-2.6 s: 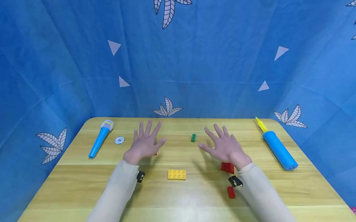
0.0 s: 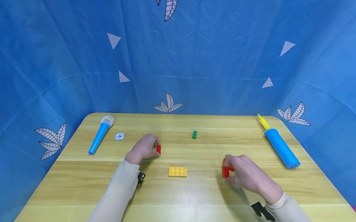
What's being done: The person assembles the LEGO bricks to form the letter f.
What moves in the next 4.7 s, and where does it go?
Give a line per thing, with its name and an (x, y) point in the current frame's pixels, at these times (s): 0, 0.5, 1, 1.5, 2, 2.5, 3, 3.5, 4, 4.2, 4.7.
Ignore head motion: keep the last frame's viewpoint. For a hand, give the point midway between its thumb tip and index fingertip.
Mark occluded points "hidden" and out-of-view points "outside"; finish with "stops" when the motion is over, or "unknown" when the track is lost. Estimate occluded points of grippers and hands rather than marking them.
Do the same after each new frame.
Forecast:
small red brick: (159, 149) (163, 150) (167, 152) (173, 154) stops
small red brick: (225, 172) (208, 156) (191, 149) (180, 150) (175, 151) stops
left hand: (161, 152) (166, 152) (170, 154) (176, 156) stops
right hand: (226, 174) (208, 159) (191, 152) (181, 153) (176, 154) (176, 155) (176, 154) (176, 154) stops

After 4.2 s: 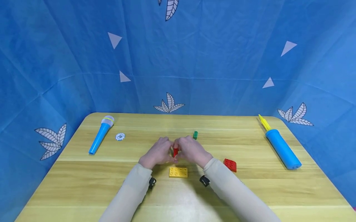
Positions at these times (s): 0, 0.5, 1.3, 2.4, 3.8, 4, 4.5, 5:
flat yellow brick: (178, 172) (178, 172) (178, 172) (177, 172) (185, 150) (184, 149) (180, 150) (178, 150)
right hand: (177, 155) (179, 154) (181, 175) (182, 174) (189, 152) (187, 151) (184, 152) (181, 151)

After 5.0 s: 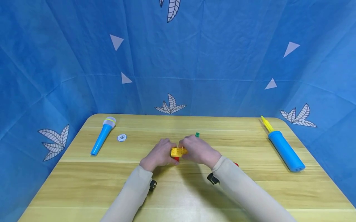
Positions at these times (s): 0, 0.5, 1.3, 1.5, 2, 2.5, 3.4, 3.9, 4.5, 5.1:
right hand: (183, 153) (181, 152) (181, 153) (181, 153) (180, 153) (182, 152) (195, 141) (197, 136) (197, 138) (199, 140)

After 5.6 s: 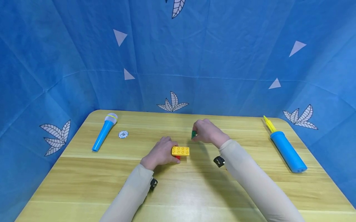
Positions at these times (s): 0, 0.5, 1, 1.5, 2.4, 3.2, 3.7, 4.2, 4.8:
small green brick: (194, 134) (187, 137) (181, 143) (179, 146) (178, 147) stops
right hand: (195, 138) (189, 142) (183, 149) (181, 151) (180, 152) (181, 153) (180, 152) (191, 145) (212, 150)

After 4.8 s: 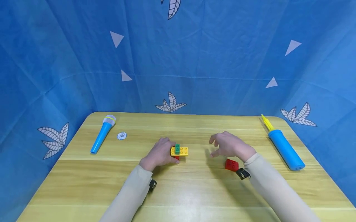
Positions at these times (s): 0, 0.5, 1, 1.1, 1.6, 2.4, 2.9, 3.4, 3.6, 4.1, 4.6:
wide curved red brick: (232, 165) (232, 165) (231, 165) (231, 164) (224, 153) (207, 143) (190, 143) (184, 145) stops
right hand: (211, 149) (227, 165) (231, 167) (231, 166) (225, 156) (208, 146) (191, 145) (183, 147) stops

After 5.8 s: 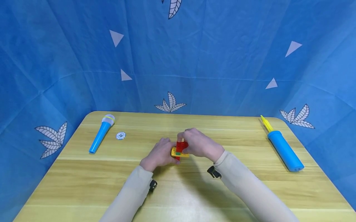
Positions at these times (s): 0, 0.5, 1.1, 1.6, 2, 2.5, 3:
small green brick: (178, 154) (178, 153) (178, 153) (178, 150) (181, 147) (183, 145) (182, 150)

